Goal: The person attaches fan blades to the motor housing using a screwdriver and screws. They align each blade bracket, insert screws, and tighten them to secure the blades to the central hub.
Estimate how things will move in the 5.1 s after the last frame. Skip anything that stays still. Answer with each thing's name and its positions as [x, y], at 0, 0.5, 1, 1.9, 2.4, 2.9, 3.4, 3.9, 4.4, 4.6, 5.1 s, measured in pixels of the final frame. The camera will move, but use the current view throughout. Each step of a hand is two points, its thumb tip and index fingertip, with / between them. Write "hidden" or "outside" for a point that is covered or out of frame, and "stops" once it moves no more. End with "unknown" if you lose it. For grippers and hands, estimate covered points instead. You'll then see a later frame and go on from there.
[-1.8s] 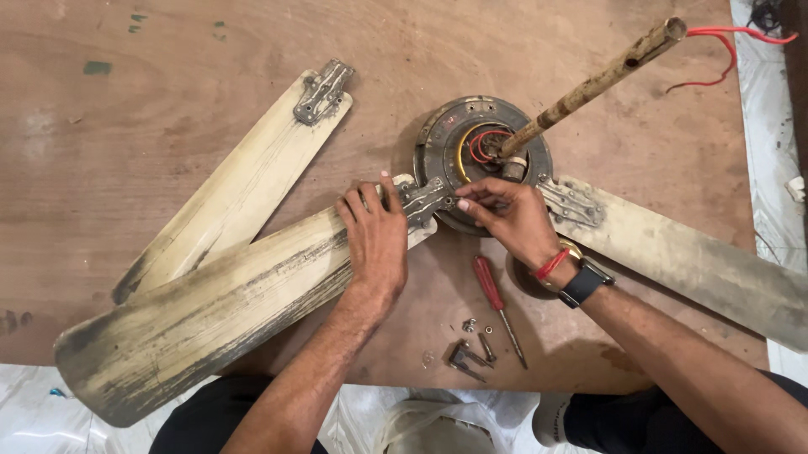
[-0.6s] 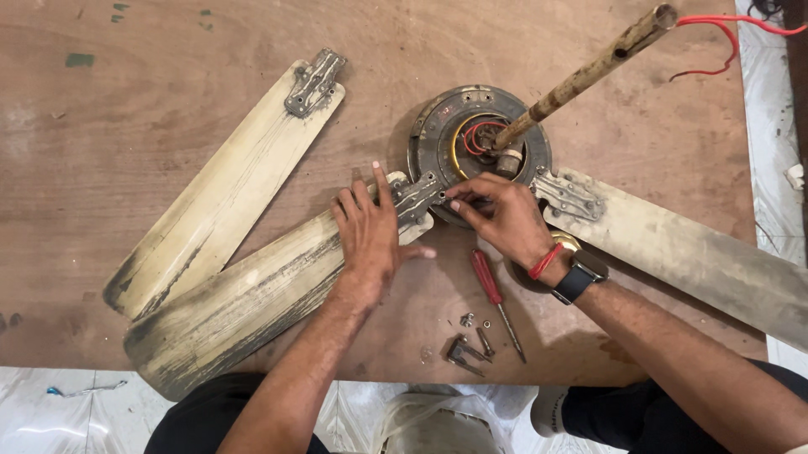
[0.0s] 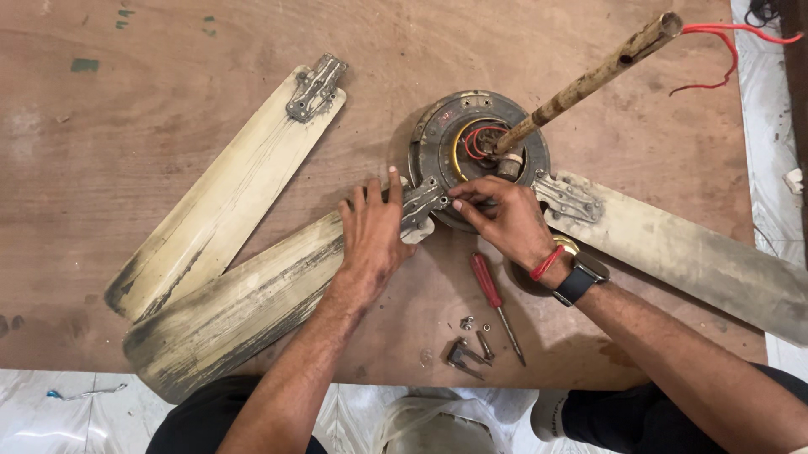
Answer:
worn cream fan blade with metal bracket: [275, 296] [255, 301] stops
right hand: [457, 205]/[453, 192] [459, 203]/[456, 189] [458, 202]/[454, 188] [454, 206]/[449, 192] [452, 206]/[449, 192] [453, 206]/[447, 194] [448, 207]/[448, 192] [452, 205]/[446, 194] [446, 209]/[451, 191] [448, 225]/[465, 221] [484, 287]/[477, 244]

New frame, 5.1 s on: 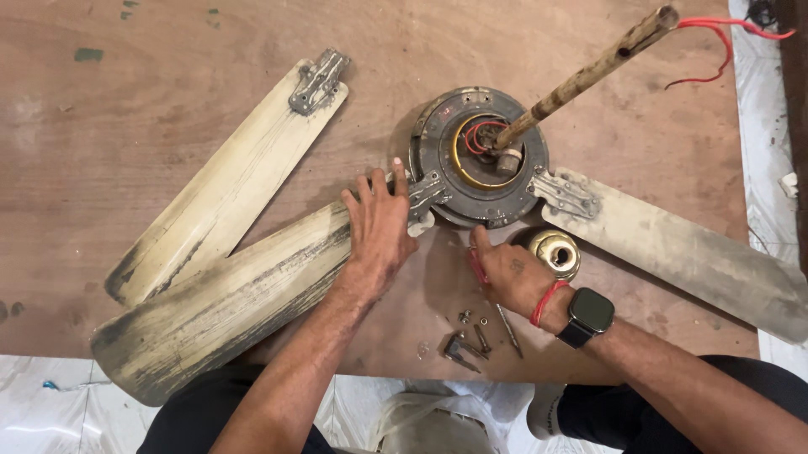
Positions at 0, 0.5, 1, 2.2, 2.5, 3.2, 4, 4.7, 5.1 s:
red-handled screwdriver: [497, 305] [486, 204] [476, 170] [470, 176] [467, 178] stops
right hand: [485, 284]/[479, 240] [491, 207]/[508, 149] [493, 173]/[523, 130] [487, 180]/[505, 148] [484, 184]/[499, 150] [493, 180]/[497, 153] [491, 181]/[507, 166] stops

